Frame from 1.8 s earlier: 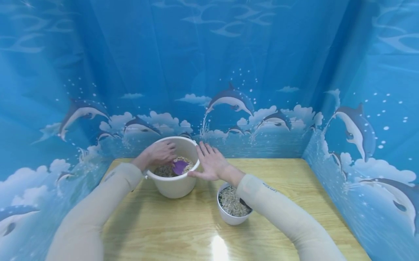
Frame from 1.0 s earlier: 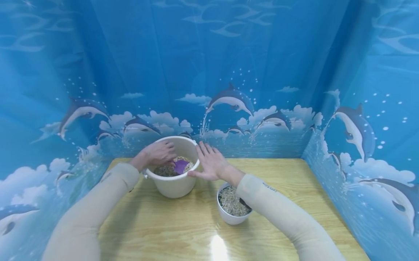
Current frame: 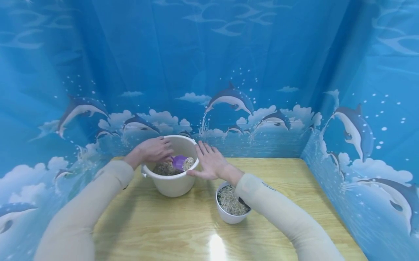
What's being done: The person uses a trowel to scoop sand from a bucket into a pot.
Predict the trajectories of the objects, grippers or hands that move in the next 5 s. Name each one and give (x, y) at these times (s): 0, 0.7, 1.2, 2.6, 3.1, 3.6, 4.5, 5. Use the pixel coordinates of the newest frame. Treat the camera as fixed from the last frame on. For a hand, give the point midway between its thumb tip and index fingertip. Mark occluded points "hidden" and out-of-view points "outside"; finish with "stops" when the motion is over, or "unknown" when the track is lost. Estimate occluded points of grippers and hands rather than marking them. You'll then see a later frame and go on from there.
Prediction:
purple plastic trowel: (179, 162) (175, 159) (174, 157) (171, 156) (170, 157) (170, 157) (176, 163) (186, 171)
left hand: (169, 158) (162, 156) (160, 155) (158, 155) (156, 156) (156, 157) (161, 163) (172, 169)

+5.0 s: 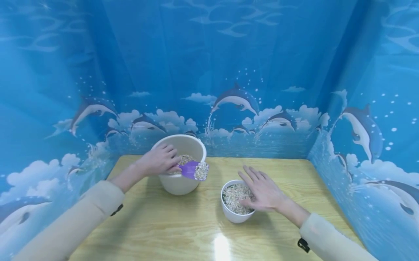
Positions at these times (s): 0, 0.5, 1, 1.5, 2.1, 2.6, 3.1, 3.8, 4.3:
purple plastic trowel: (191, 170) (198, 175) (207, 177) (214, 180) (214, 184) (215, 187) stops
left hand: (177, 168) (185, 173) (193, 173) (200, 177) (201, 178) (202, 182) stops

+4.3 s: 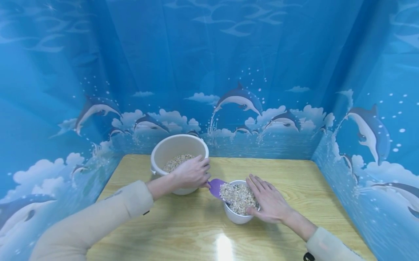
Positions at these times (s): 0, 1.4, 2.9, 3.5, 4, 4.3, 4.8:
purple plastic trowel: (217, 188) (221, 185) (227, 178) (227, 178) (225, 179) (222, 179) (220, 180)
left hand: (205, 182) (209, 178) (216, 169) (215, 169) (212, 170) (210, 171) (206, 173)

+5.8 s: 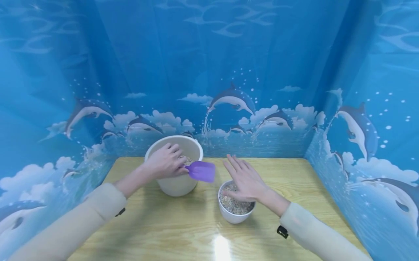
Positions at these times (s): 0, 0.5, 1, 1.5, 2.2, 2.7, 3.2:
purple plastic trowel: (200, 171) (190, 162) (182, 155) (181, 157) (182, 164) stops
left hand: (185, 168) (174, 160) (165, 154) (164, 155) (169, 160) (172, 161) (173, 161)

